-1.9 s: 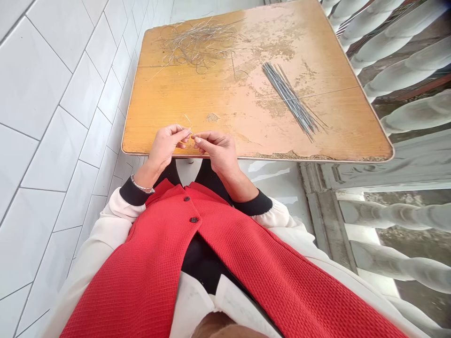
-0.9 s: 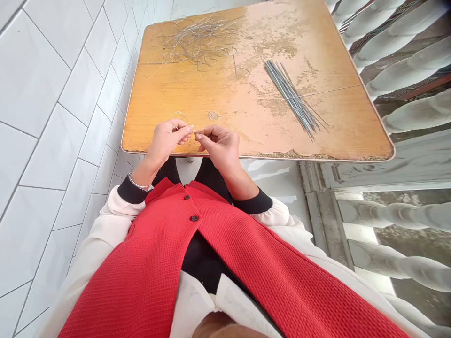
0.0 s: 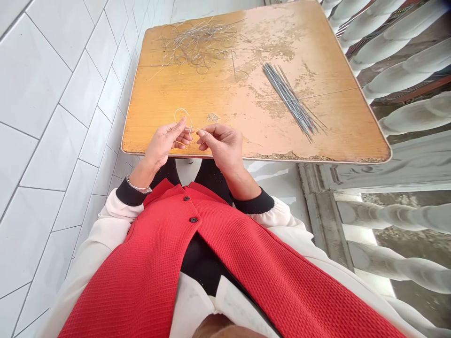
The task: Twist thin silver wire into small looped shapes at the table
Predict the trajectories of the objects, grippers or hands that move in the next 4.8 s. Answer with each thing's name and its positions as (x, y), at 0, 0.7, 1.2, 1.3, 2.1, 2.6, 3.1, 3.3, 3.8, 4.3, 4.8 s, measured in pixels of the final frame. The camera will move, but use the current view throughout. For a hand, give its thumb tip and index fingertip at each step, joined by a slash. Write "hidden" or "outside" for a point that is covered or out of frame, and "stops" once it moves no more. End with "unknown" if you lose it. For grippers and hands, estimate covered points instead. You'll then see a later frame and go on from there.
left hand: (190, 113)/(190, 134) (190, 123)/(186, 131) (195, 129)/(190, 132) (195, 127)/(191, 132) (182, 104)/(180, 127) (187, 116)/(185, 123) (190, 128)/(188, 129) (193, 133)/(187, 130) (191, 133)/(187, 128) (191, 133)/(188, 123) (188, 131)/(189, 132)
right hand: (196, 129)/(197, 138) (195, 134)/(191, 137) (189, 132)/(190, 140) (190, 132)/(190, 140) (201, 134)/(189, 137) (200, 125)/(190, 134) (197, 129)/(186, 135) (196, 130)/(185, 136) (193, 131)/(190, 141) (194, 130)/(190, 136) (192, 132)/(188, 137)

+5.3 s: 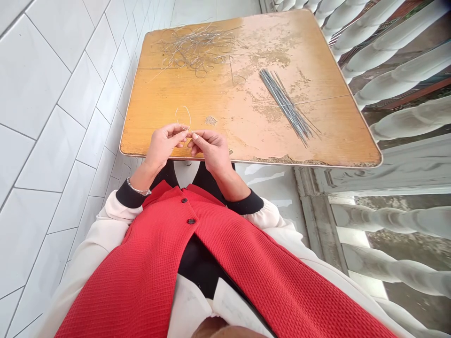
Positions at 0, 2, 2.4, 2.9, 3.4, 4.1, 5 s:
thin silver wire with small loops: (186, 126) hidden (174, 95) (179, 92) (178, 92) (177, 92) (180, 95)
right hand: (190, 133)/(186, 140) (208, 126)/(205, 130) (213, 123)/(209, 128) (181, 113)/(177, 96) (179, 118)/(174, 98) (183, 118)/(176, 104) (180, 87)/(180, 90)

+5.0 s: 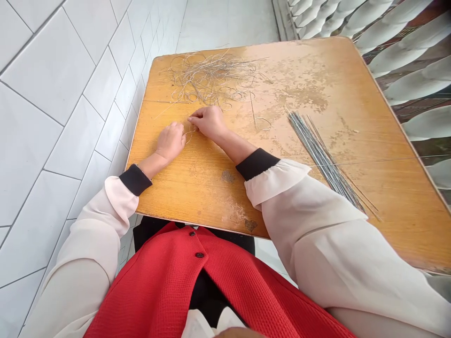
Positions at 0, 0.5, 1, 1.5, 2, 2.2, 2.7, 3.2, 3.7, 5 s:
thin silver wire with small loops: (189, 130) (201, 125) (205, 132) (204, 135) (209, 137) (209, 138) (212, 139) (199, 127) (193, 126) (178, 138)
left hand: (180, 134)/(182, 135) (198, 133)/(199, 135) (202, 140)/(199, 145) (201, 133)/(199, 140) (207, 130)/(204, 140) (210, 133)/(205, 143) (209, 145)/(210, 147) (196, 136)/(197, 136) (194, 129)/(195, 138) (173, 136)/(168, 140)
right hand: (189, 119)/(189, 123) (196, 106)/(200, 109) (199, 121)/(205, 122) (199, 123)/(211, 132) (205, 125)/(217, 131) (203, 128)/(215, 132) (202, 125)/(214, 131) (201, 123)/(210, 135) (192, 140)/(203, 143) (208, 134)/(207, 139)

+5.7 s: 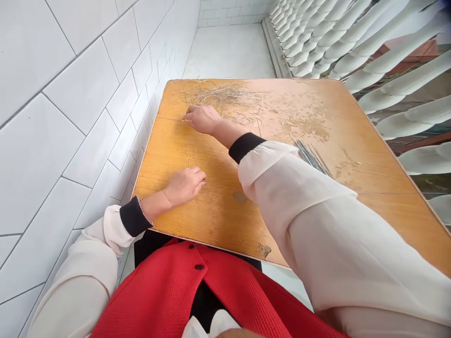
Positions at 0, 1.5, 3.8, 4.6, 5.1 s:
thin silver wire strand: hidden (256, 117) hidden (262, 70) (256, 109)
left hand: (204, 182)/(201, 182) (198, 159)/(199, 160) (207, 112)/(209, 107) (244, 97)/(246, 92) (252, 93)/(255, 87)
right hand: (192, 121)/(187, 125) (267, 88)/(275, 81) unknown

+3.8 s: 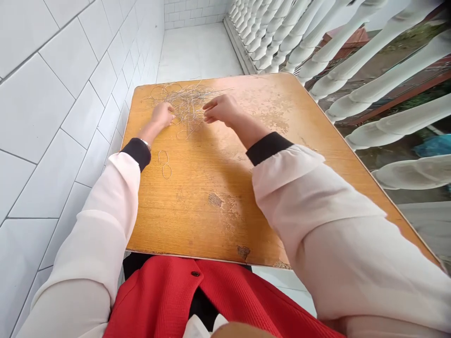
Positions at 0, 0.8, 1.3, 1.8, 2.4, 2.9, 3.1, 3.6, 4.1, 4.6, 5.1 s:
thin silver wire strand: hidden (205, 75) (208, 110) (205, 132) (202, 135) (201, 132) (200, 129) (203, 131) (200, 126) (200, 118) (202, 122)
left hand: (173, 116)/(175, 112) (195, 100)/(196, 96) (201, 96)/(202, 90) (181, 137)/(183, 138) (182, 146)/(186, 145) (191, 138)/(193, 139) (194, 135)/(195, 134) (201, 121)/(200, 128) (197, 131)/(196, 128) (197, 135)/(197, 133) (202, 135)/(198, 139)

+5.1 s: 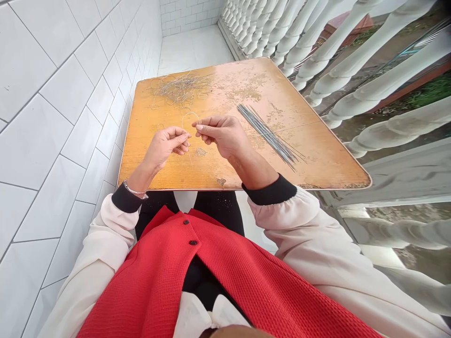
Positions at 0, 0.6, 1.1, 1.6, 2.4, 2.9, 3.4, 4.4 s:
thin silver wire strand: (189, 124) (190, 138) (192, 144) (187, 138) (187, 143) (190, 144) (191, 146) (175, 132)
left hand: (190, 135)/(187, 140) (190, 139)/(188, 142) (188, 139)/(187, 140) (186, 133)/(181, 138) (187, 144)/(184, 146) (190, 139)/(185, 138) (191, 140)/(188, 144) (177, 133)/(177, 134)
right hand: (192, 130)/(194, 129) (188, 129)/(194, 131) (187, 136)/(193, 136) (189, 138)/(190, 137) (188, 134)/(190, 138) (189, 136)/(193, 139) (187, 135)/(191, 137) (206, 131)/(195, 135)

